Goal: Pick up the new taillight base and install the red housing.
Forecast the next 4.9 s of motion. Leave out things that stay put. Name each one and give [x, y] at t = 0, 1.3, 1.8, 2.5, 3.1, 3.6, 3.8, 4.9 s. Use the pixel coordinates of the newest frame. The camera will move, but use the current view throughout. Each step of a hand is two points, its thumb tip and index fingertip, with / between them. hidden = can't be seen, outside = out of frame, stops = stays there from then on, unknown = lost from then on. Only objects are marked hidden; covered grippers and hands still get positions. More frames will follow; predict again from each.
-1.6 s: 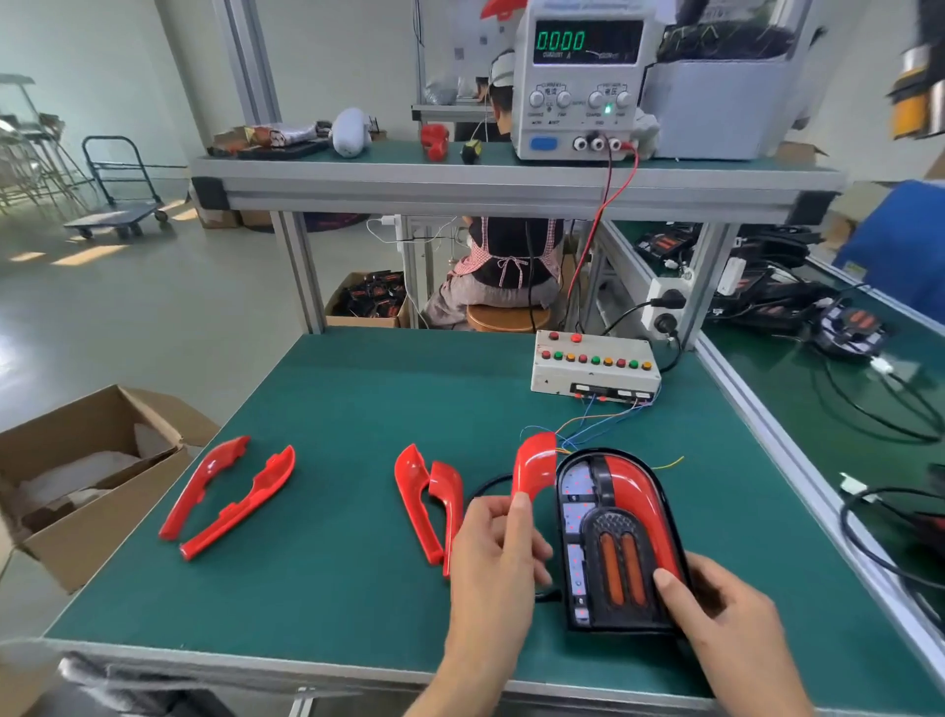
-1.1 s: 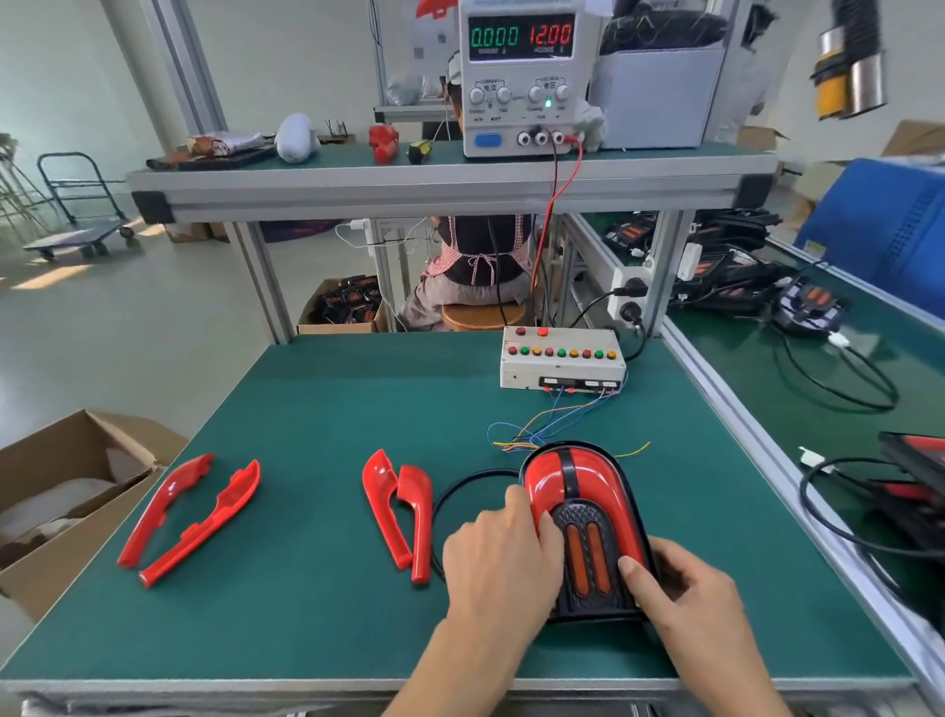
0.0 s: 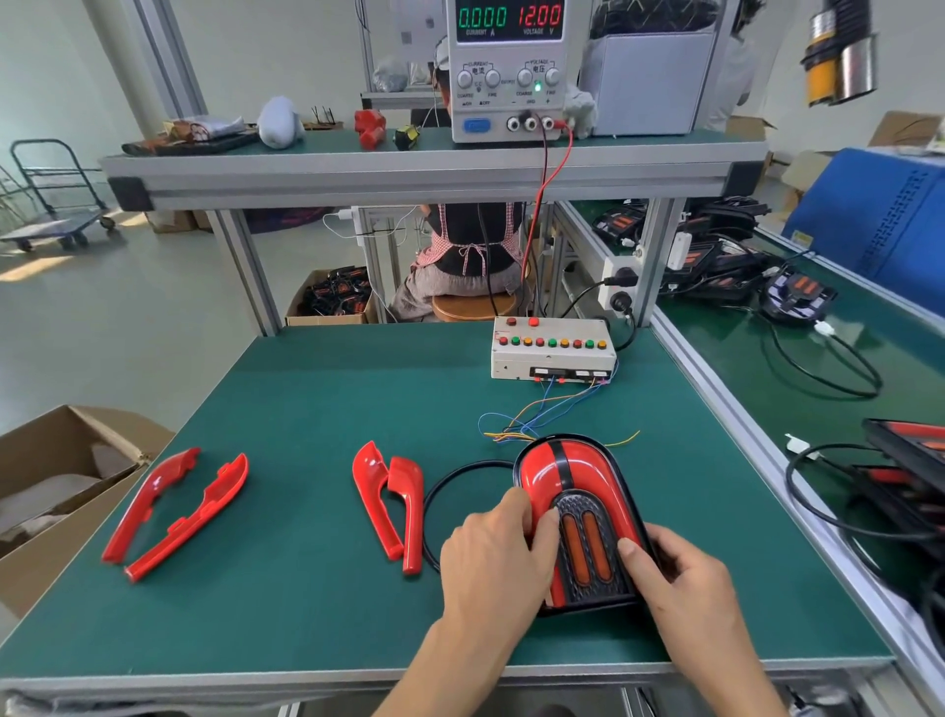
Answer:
black and red taillight base: [580, 525] [567, 465] [560, 465] [552, 468] [552, 471] [552, 471] [554, 467] [579, 499]
curved red housing piece: [539, 492] [521, 461] [516, 464] [508, 470] [508, 475] [509, 475] [509, 472] [545, 501]
left hand: [554, 505]/[519, 535] [553, 464]/[546, 448] [505, 420]/[531, 422] [493, 409]/[517, 417] [503, 420]/[510, 409] [498, 417]/[508, 409] [487, 408]/[514, 409] [544, 447]/[547, 438]
right hand: [619, 544]/[611, 536] [563, 543]/[558, 533] [554, 546]/[554, 534] [551, 546]/[542, 538] [549, 548]/[546, 537] [554, 551]/[547, 536] [556, 549]/[549, 534] [545, 438]/[545, 420]

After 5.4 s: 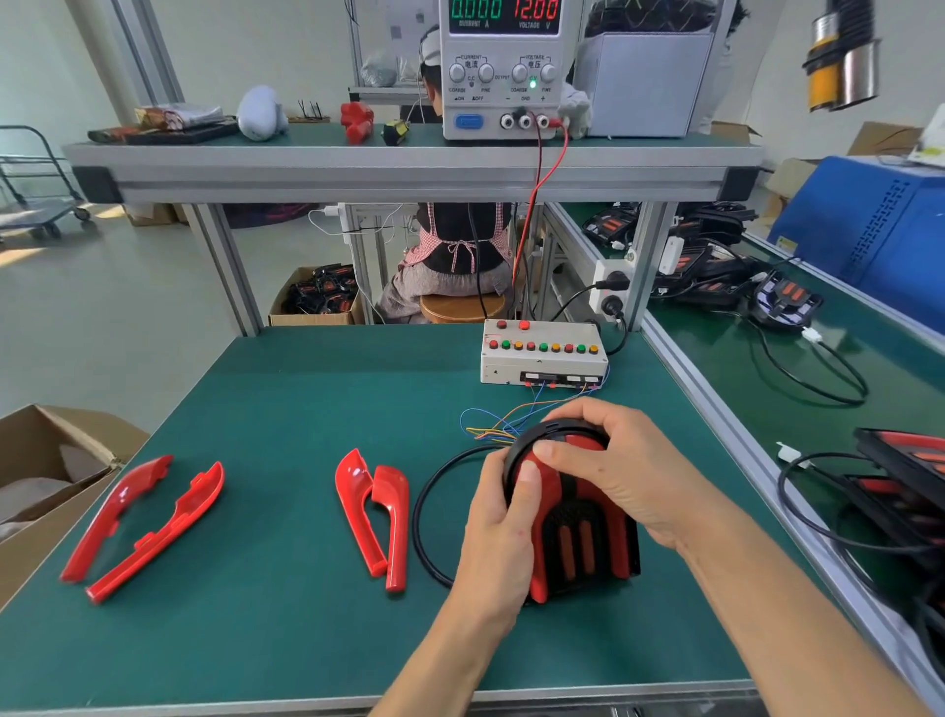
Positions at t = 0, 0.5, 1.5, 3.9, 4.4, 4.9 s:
black and red taillight base: [573, 514] [578, 514] [651, 549] [635, 514] [661, 545] [661, 545]
curved red housing piece: [540, 514] [537, 499] [608, 518] [612, 483] stops
black power cable with white plug: [418, 510] [418, 510] [418, 510] [372, 430] [517, 416] [566, 415]
left hand: [538, 459]/[548, 437] [545, 514]/[551, 504] [590, 541]/[596, 585] [269, 463]/[287, 441] [579, 503]/[607, 507] [616, 537]/[661, 536]
right hand: [535, 449]/[540, 427] [548, 452]/[556, 415] [649, 450]/[647, 457] [688, 461]/[705, 511] [591, 418]/[575, 441] [563, 424]/[569, 451]

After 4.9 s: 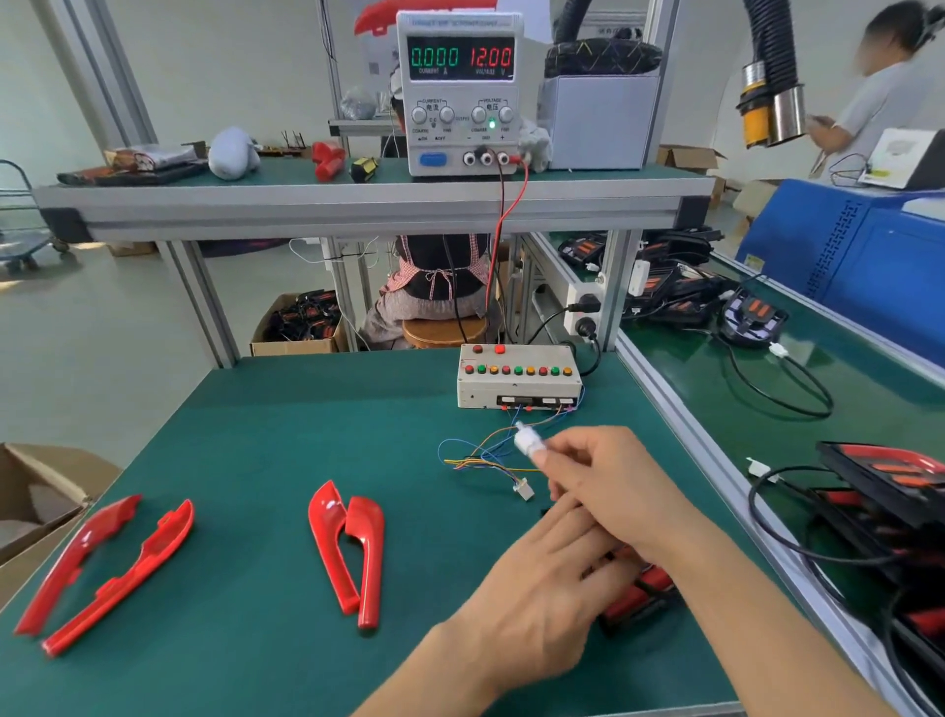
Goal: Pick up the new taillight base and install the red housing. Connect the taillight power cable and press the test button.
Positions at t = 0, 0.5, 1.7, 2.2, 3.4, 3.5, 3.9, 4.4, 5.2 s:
black and red taillight base: [635, 594] [635, 594] [635, 594] [635, 594] [635, 594] [635, 594] [635, 594] [635, 594] [602, 503]
curved red housing piece: [580, 506] [574, 504] [574, 504] [574, 504] [574, 504] [574, 504] [574, 504] [574, 504] [586, 465]
black power cable with white plug: [532, 442] [569, 440] [635, 439] [641, 453] [644, 465] [642, 467] [637, 462] [599, 560] [614, 555]
colored test wires with white connector: [499, 464] [500, 453] [518, 450] [525, 456] [514, 445] [512, 445] [501, 460] [480, 467] [483, 470]
left hand: [584, 563]/[628, 560] [520, 480]/[513, 470] [506, 446]/[531, 454] [519, 456]/[542, 471] [513, 453]/[493, 497] [513, 453]/[493, 498] [494, 457]/[509, 481] [485, 471]/[498, 506] [505, 501]/[521, 483]
right hand: [529, 450]/[536, 477] [575, 446]/[570, 456] [546, 466]/[537, 466] [538, 484]/[545, 486] [548, 500]/[539, 507] [547, 501]/[537, 506] [506, 509]/[526, 482] [719, 552]/[710, 514] [606, 561]/[600, 552]

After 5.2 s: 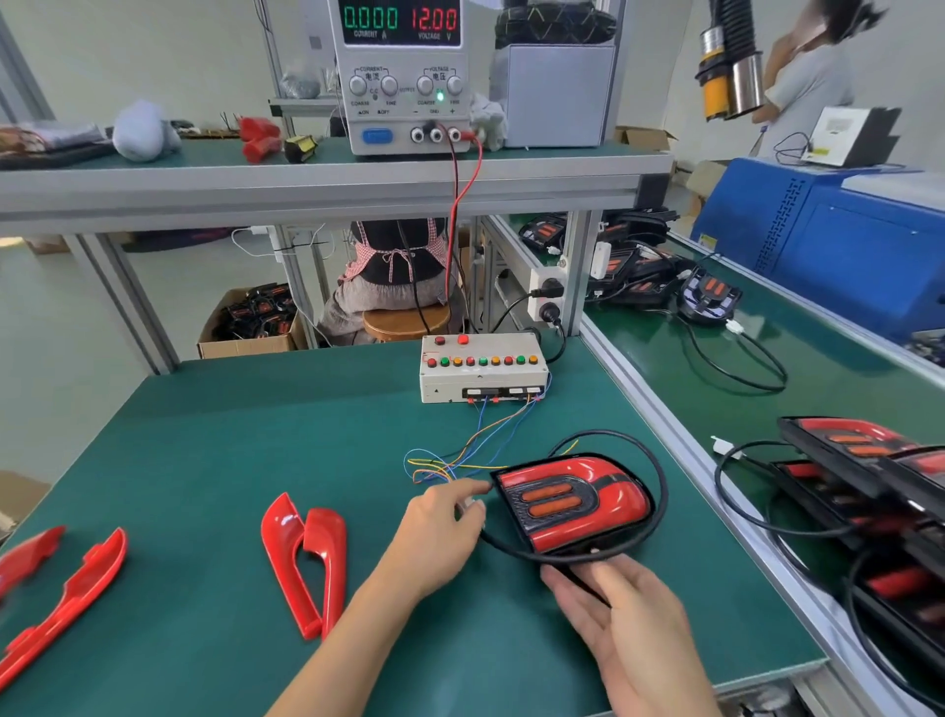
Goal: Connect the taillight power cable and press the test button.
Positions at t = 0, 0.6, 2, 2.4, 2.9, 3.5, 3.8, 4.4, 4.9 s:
black and red taillight base: [576, 507] [579, 489] [568, 468] [572, 466] [573, 471] [568, 477] stops
curved red housing piece: [558, 473] [552, 458] [537, 431] [545, 429] [551, 431] [542, 436] [542, 430] stops
black power cable with white plug: [591, 557] [557, 584] [419, 505] stops
left hand: [475, 500]/[491, 481] [468, 505]/[482, 480] [420, 382]/[429, 357] [429, 384]/[437, 353] [432, 386]/[440, 350] [432, 389]/[441, 354] [440, 396]/[456, 352] [439, 396]/[455, 353] [478, 390]/[494, 353]
right hand: [581, 556]/[574, 546] [593, 536]/[584, 540] [620, 533]/[598, 494] [619, 534]/[592, 497] [618, 535]/[595, 499] [619, 536]/[598, 500] [618, 534]/[593, 497] [618, 538]/[596, 499] [618, 533]/[597, 491]

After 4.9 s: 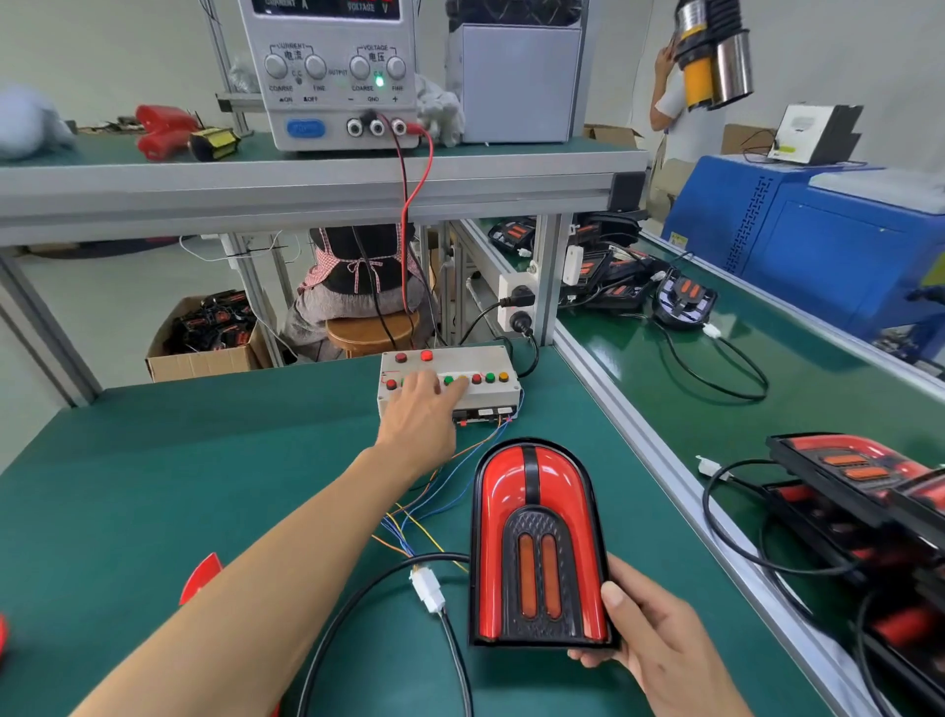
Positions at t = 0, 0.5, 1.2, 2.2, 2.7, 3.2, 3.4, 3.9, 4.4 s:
black and red taillight base: [537, 545] [538, 545] [537, 546] [554, 544] [553, 555] [554, 558] [555, 554] [594, 566] [594, 566]
curved red housing piece: [493, 528] [494, 527] [493, 527] [512, 523] [510, 532] [515, 537] [515, 535] [528, 530] [542, 524]
black power cable with white plug: [337, 618] [337, 618] [337, 618] [383, 642] [545, 648] outside outside [469, 642] [432, 700]
colored test wires with white connector: [411, 547] [411, 547] [411, 547] [411, 547] [411, 547] [368, 536] [375, 535] [407, 506] [400, 503]
left hand: [443, 414]/[460, 372] [465, 413]/[490, 371] [463, 415]/[490, 369] [411, 586]/[389, 604] [459, 613]/[472, 566] [392, 603]/[408, 577] [393, 574]/[402, 565] [409, 510]/[411, 518] [399, 527]/[417, 503]
right hand: [602, 587]/[577, 537] [600, 581]/[576, 536] [600, 585]/[579, 535] [613, 583]/[590, 558] [611, 582]/[588, 566] [617, 581]/[593, 564] [618, 577]/[587, 580] [460, 532]/[464, 502] [403, 524]/[428, 540]

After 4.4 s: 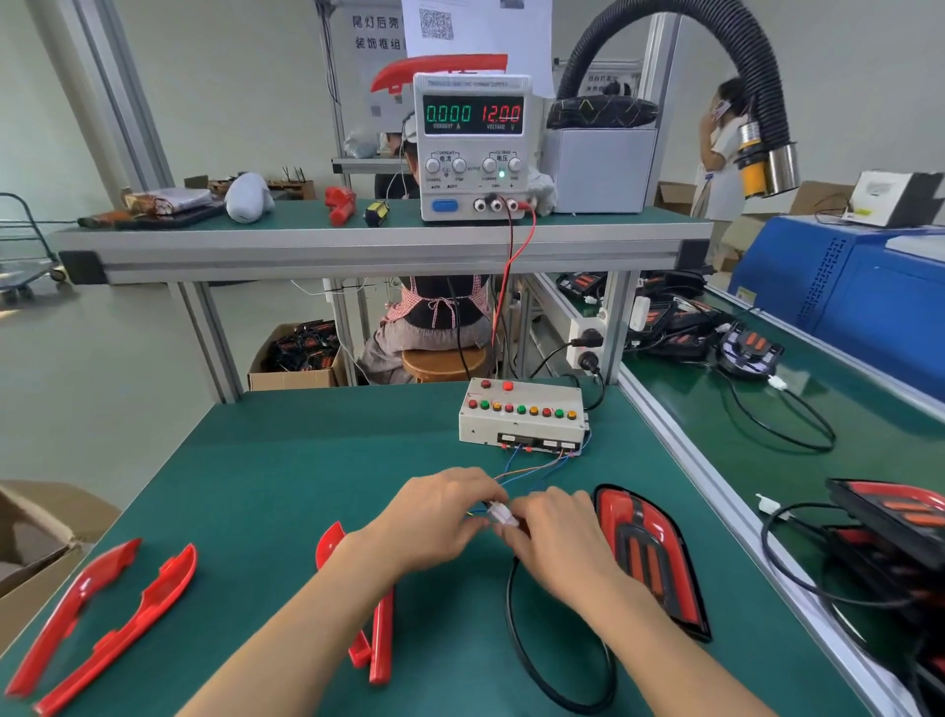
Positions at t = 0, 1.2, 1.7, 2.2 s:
black and red taillight base: [651, 559] [651, 559] [628, 555] [662, 560]
curved red housing piece: [610, 525] hidden [589, 534] [616, 533]
black power cable with white plug: [520, 643] [516, 618] [639, 659] [628, 714]
colored test wires with white connector: [490, 495] [466, 498] [474, 515] [474, 515]
left hand: [490, 513]/[504, 497] [496, 540]/[497, 536] [541, 594]/[539, 565] [566, 579]/[568, 583]
right hand: [493, 511]/[510, 530] [588, 554]/[586, 530] [658, 585]/[664, 618] [692, 611]/[683, 635]

